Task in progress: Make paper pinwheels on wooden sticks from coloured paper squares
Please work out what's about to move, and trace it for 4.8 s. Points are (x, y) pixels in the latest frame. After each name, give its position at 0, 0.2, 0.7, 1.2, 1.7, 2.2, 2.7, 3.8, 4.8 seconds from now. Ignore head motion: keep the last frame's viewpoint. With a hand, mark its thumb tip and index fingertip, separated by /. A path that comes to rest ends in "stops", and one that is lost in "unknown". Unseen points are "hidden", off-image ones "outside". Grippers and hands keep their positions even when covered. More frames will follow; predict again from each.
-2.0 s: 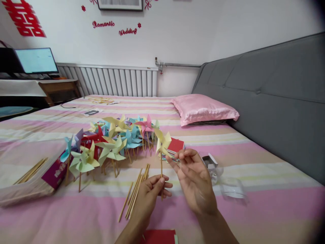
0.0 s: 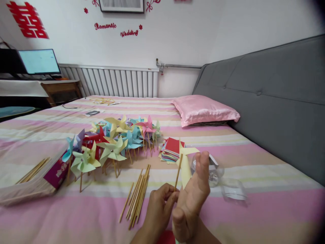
yellow paper pinwheel on a wooden stick: (185, 160) (186, 161) (187, 161) (164, 148) (160, 147) (165, 148) (164, 148) (174, 150) (169, 148)
left hand: (179, 197)/(178, 200) (179, 195)/(178, 200) (178, 193)/(179, 201) (172, 184)/(174, 185) (169, 179)/(172, 182) (170, 181)/(174, 183) (172, 182)/(177, 188) (177, 187)/(182, 191) (172, 183)/(176, 185)

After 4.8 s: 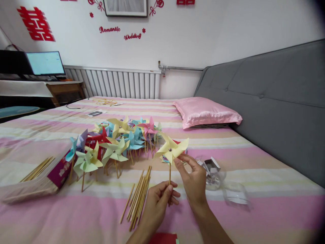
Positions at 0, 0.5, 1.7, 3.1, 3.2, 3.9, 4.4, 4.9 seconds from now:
yellow paper pinwheel on a wooden stick: (171, 150) (172, 150) (148, 142) (43, 212) (31, 219) outside (32, 215) (34, 219)
left hand: (174, 184)/(177, 187) (175, 185)/(178, 188) (154, 173)/(158, 172) (72, 232)/(81, 224) (60, 240)/(70, 229) outside/(46, 239) outside/(63, 231) outside/(65, 241)
right hand: (177, 159)/(177, 157) (179, 158)/(179, 158) (185, 155)/(184, 152) (191, 243)/(189, 236) (192, 243)/(190, 236) (187, 238)/(188, 231) (188, 237)/(188, 231) (188, 234)/(188, 230)

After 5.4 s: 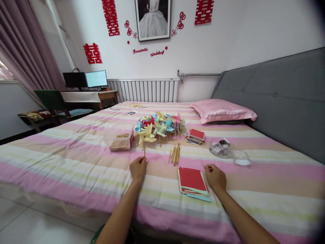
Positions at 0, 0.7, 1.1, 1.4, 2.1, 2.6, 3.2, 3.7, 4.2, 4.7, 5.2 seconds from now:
yellow paper pinwheel on a wooden stick: (146, 136) (164, 122) (164, 118) (160, 116) stops
left hand: (145, 158)/(146, 157) (166, 144)/(166, 145) (175, 134)/(173, 134) (175, 133)/(172, 133) (175, 135)/(173, 134) (171, 140)/(170, 143) (192, 191)/(189, 172) (194, 197)/(193, 179) (194, 197)/(193, 179) unknown
right hand: (206, 167)/(206, 168) (206, 165)/(205, 166) (206, 163)/(204, 165) (206, 161)/(203, 164) (206, 161)/(204, 163) (206, 162)/(204, 164) (203, 166)/(200, 165) (198, 172)/(197, 166) (198, 171)/(197, 164) (199, 170)/(199, 168) (197, 168)/(198, 170)

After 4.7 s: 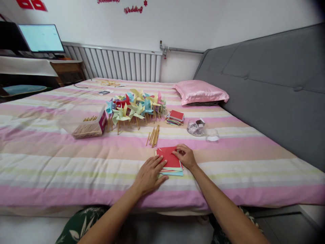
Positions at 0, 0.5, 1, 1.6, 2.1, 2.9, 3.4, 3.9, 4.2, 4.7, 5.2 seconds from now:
red paper square with diagonal cuts: (169, 157) (169, 156) (173, 151) (174, 127) (169, 121) (165, 121) (168, 123) (168, 124) stops
right hand: (173, 152)/(173, 150) (172, 150)/(172, 152) (179, 145)/(179, 148) (181, 122)/(181, 126) (174, 116)/(173, 117) (180, 117)/(179, 117) (175, 127)/(172, 127) (175, 128)/(173, 128) stops

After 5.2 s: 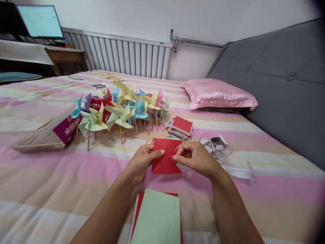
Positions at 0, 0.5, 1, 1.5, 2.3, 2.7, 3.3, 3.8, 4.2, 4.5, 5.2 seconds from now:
red paper square with diagonal cuts: (167, 156) (167, 156) (167, 157) (167, 158) (160, 140) (168, 144) (165, 150) (164, 152) (164, 154) stops
left hand: (167, 151)/(171, 148) (168, 153)/(171, 149) (169, 154)/(171, 149) (171, 158)/(171, 149) (155, 144)/(158, 139) (159, 149)/(165, 137) (157, 140)/(164, 143) (161, 146)/(166, 145) (164, 148)/(168, 147) (165, 149)/(170, 148) (167, 151)/(170, 146)
right hand: (174, 157)/(177, 162) (175, 157)/(179, 161) (175, 158)/(180, 162) (174, 158)/(179, 163) (179, 144)/(180, 131) (176, 149)/(172, 146) (178, 156)/(173, 155) (172, 160)/(171, 161) (171, 155)/(173, 159) (171, 153)/(175, 158) (172, 152)/(176, 158)

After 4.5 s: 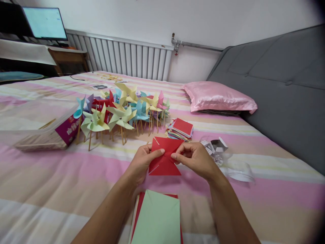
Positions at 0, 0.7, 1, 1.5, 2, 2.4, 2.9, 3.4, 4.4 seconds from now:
red paper square with diagonal cuts: (166, 156) (167, 156) (168, 156) (166, 149) (167, 153) (168, 154) (170, 157) (169, 158) (161, 150)
left hand: (167, 150)/(171, 149) (168, 152)/(171, 148) (170, 156)/(171, 149) (166, 148)/(165, 143) (169, 153)/(169, 145) (170, 154)/(169, 146) (173, 157)/(172, 152) (174, 158)/(172, 153) (164, 149)/(163, 144)
right hand: (172, 154)/(176, 160) (173, 153)/(177, 159) (172, 154)/(177, 159) (170, 150)/(177, 130) (171, 149)/(175, 134) (172, 149)/(171, 140) (177, 143)/(179, 141) (176, 145)/(179, 144) (182, 139)/(183, 132)

